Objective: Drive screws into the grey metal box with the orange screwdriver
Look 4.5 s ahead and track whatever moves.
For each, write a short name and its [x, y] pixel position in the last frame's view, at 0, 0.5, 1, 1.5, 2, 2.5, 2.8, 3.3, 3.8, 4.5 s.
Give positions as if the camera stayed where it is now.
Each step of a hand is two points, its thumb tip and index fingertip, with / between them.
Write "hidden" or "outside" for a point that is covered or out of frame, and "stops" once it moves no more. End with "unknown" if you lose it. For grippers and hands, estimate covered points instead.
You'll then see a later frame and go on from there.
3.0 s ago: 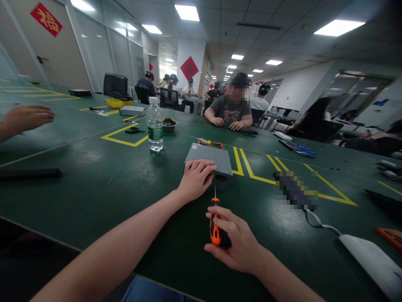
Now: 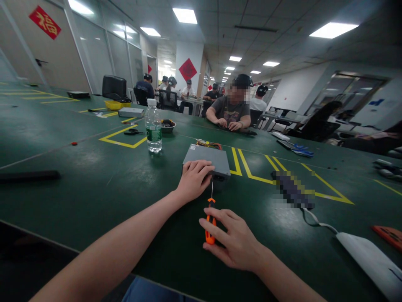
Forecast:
orange and black screwdriver: [211, 212] [213, 212] [230, 214] [236, 212] [226, 211] [229, 212] [226, 214] [228, 214] [226, 213] [233, 213]
right hand: [207, 244]/[203, 222] [208, 243]/[204, 220] [228, 235]/[227, 223] [233, 232]/[230, 221] [222, 242]/[221, 227] [225, 242]/[222, 226] [223, 245]/[219, 223] [222, 245]/[222, 224] [217, 243]/[219, 225] [227, 227]/[223, 224]

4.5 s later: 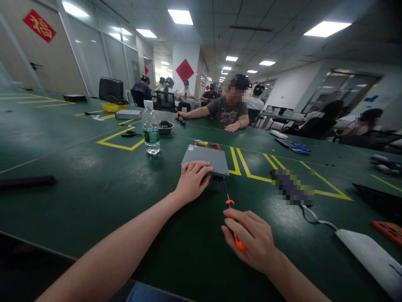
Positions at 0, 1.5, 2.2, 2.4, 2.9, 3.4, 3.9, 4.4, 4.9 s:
orange and black screwdriver: [232, 214] [215, 212] [214, 212] [214, 213] [214, 212] [211, 212] [214, 212] stops
right hand: [226, 228]/[223, 225] [209, 242]/[207, 222] [207, 242]/[208, 227] [207, 248]/[209, 227] [206, 246]/[210, 228] [207, 245]/[205, 225] [211, 236]/[210, 223] [214, 218]/[213, 208] [210, 206]/[215, 210]

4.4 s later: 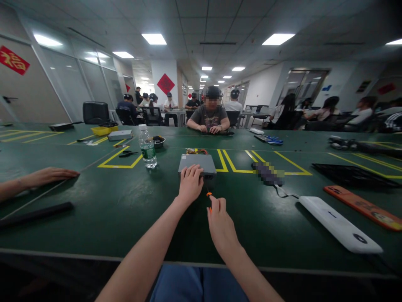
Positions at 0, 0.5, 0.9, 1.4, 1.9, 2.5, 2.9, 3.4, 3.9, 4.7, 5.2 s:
orange and black screwdriver: [210, 202] [212, 201] [210, 202] [216, 203] [216, 201] [214, 201] [214, 202] [213, 202] [215, 202] [223, 203] [221, 202]
right hand: [210, 205]/[209, 199] [206, 199]/[210, 201] [209, 198]/[207, 203] [212, 197]/[212, 201] [210, 195]/[213, 202] [209, 195]/[209, 202] [208, 197]/[210, 201] [210, 197]/[210, 201] [215, 196]/[211, 201] [221, 197]/[218, 202] [221, 197]/[215, 201]

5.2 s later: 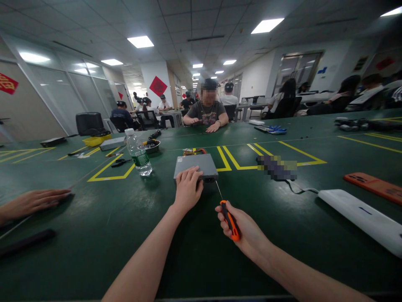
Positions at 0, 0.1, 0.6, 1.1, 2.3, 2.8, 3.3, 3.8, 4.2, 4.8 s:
orange and black screwdriver: [226, 211] [227, 210] [227, 211] [227, 211] [228, 211] [228, 210] [228, 209] [227, 210] [223, 212] [218, 210]
left hand: [201, 182]/[203, 175] [201, 182]/[203, 175] [200, 182]/[203, 175] [199, 179]/[202, 179] [189, 171]/[186, 186] [193, 172]/[188, 187] [200, 181]/[199, 172] stops
right hand: [226, 203]/[219, 210] [225, 204]/[220, 209] [223, 204]/[220, 208] [223, 203]/[220, 207] [223, 204]/[225, 210] [223, 203]/[224, 209] [225, 202]/[223, 207] [226, 202]/[221, 208] [222, 204]/[217, 211] [216, 202]/[212, 210]

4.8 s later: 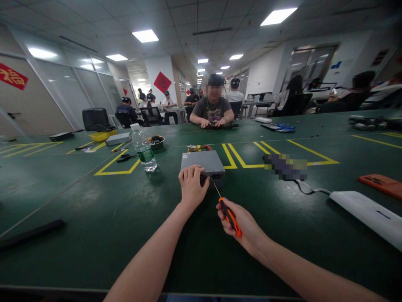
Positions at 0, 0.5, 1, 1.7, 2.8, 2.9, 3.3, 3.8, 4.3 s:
left hand: [206, 178]/[204, 171] [215, 186]/[215, 187] [213, 184]/[216, 185] [205, 180]/[211, 170] stops
right hand: [223, 200]/[218, 208] [216, 203]/[215, 207] [229, 237]/[213, 229] [220, 236]/[209, 226] [224, 238]/[214, 218] [224, 238]/[214, 220] [227, 237]/[217, 215] [226, 237]/[220, 215] [222, 239]/[215, 217]

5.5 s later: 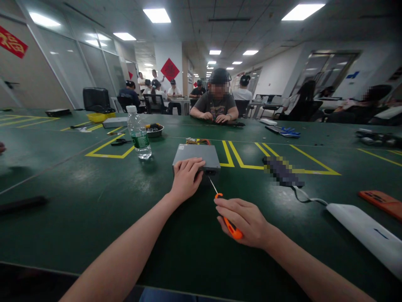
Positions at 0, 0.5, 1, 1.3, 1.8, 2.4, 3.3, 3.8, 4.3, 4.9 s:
orange and black screwdriver: [224, 206] [232, 201] [226, 202] stops
right hand: [223, 217]/[216, 211] [231, 213]/[225, 208] [229, 231]/[218, 208] [227, 229]/[227, 217] [226, 234]/[224, 221] [226, 235]/[224, 216] [228, 233]/[225, 213] [224, 234]/[222, 215] [228, 215]/[219, 210] [225, 231]/[222, 215]

